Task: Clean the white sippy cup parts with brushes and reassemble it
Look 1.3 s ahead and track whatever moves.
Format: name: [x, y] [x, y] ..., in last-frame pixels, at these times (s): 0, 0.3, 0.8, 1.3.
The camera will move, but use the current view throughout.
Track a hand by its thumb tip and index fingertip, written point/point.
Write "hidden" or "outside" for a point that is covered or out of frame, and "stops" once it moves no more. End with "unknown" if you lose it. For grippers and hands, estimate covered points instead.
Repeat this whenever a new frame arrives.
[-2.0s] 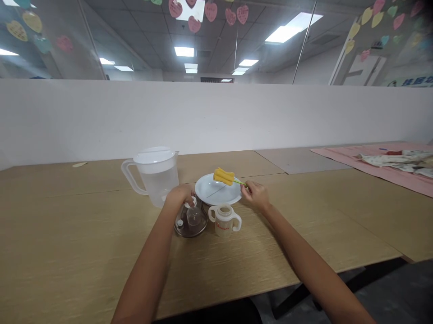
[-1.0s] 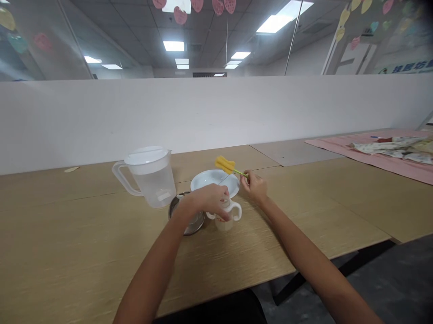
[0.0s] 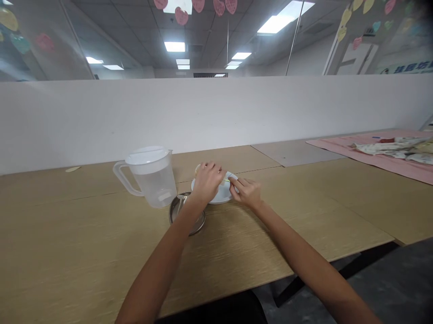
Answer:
white two-handled sippy cup body: [216, 177] [207, 171] [235, 203] [227, 215]
yellow sponge brush with green handle: [229, 181] [231, 177] [243, 184] [246, 196]
left hand: [214, 180]/[223, 175] [210, 174]/[218, 170] [245, 203]/[240, 183] [226, 199]/[226, 183]
right hand: [233, 183]/[229, 179] [248, 180]/[248, 181] [250, 185]/[252, 187] [244, 172]/[244, 176]

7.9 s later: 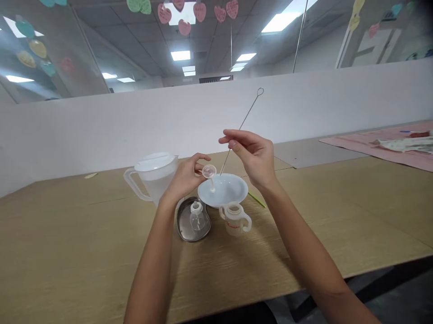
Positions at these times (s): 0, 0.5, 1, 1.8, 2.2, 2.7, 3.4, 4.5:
thin wire straw brush: [242, 127] [223, 139] [215, 162] hidden [214, 159] hidden [242, 175] [213, 197]
sippy cup straw with translucent disc: [210, 176] [210, 172] [214, 174] [221, 170] [215, 160] [220, 163] [219, 188] [227, 169]
left hand: [212, 175]/[211, 163] [210, 173]/[212, 156] [211, 178]/[213, 155] [221, 174]/[222, 148] [216, 164]/[209, 142] [224, 167]/[219, 145] [217, 184]/[222, 184] [228, 169]/[228, 166]
right hand: [231, 141]/[222, 133] [223, 152]/[212, 153] [238, 137]/[242, 114] [243, 135]/[253, 157] [228, 141]/[238, 157] [238, 132]/[249, 154] [248, 164]/[253, 171] [242, 168]/[244, 169]

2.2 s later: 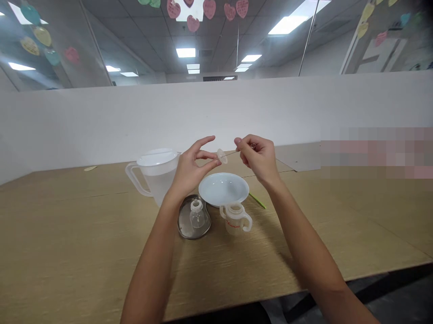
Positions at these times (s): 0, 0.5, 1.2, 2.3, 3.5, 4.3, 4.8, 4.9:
thin wire straw brush: [233, 151] hidden [248, 174] [219, 194] [219, 194] [219, 194] hidden hidden
sippy cup straw with translucent disc: [221, 157] [225, 160] [220, 187] [231, 167] [233, 207] stops
white screw collar with spout: [196, 205] [196, 205] [196, 205] [196, 205] hidden [232, 163] [235, 177] [239, 183]
left hand: [221, 162]/[214, 139] [229, 165]/[224, 143] [218, 183]/[223, 182] [232, 167]/[232, 164] unknown
right hand: [235, 139]/[243, 156] [245, 130]/[255, 153] [250, 165]/[255, 172] [244, 168]/[246, 169] [230, 204]/[224, 184] [221, 163]/[221, 161] [229, 178]/[235, 181] [230, 181]/[235, 182]

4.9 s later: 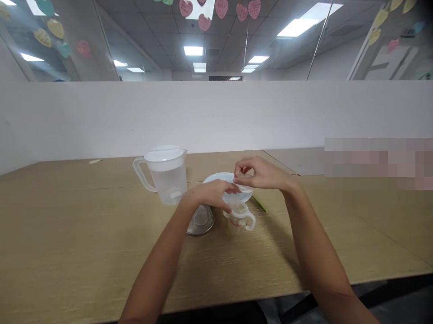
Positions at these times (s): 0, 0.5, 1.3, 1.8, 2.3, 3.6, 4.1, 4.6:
white two-handled sippy cup body: [239, 216] [234, 214] [233, 214] [233, 214] [233, 214] stops
white screw collar with spout: [244, 183] [236, 199] [235, 202] stops
clear dome cap: [202, 216] [202, 216] [202, 216] [202, 216] [202, 216] [202, 216] [200, 214] [233, 194]
left hand: [230, 211]/[238, 197] [233, 221]/[236, 204] [233, 222]/[234, 206] [234, 221]/[238, 208] [233, 222]/[234, 208] [233, 222]/[228, 210] [205, 214]/[200, 208] [229, 198]/[238, 185]
right hand: [236, 180]/[240, 181] [237, 197]/[232, 198] [239, 198]/[231, 202] [230, 198]/[234, 201] [230, 196]/[239, 198] [232, 209]/[233, 200] [230, 210]/[232, 198] [228, 210]/[238, 187]

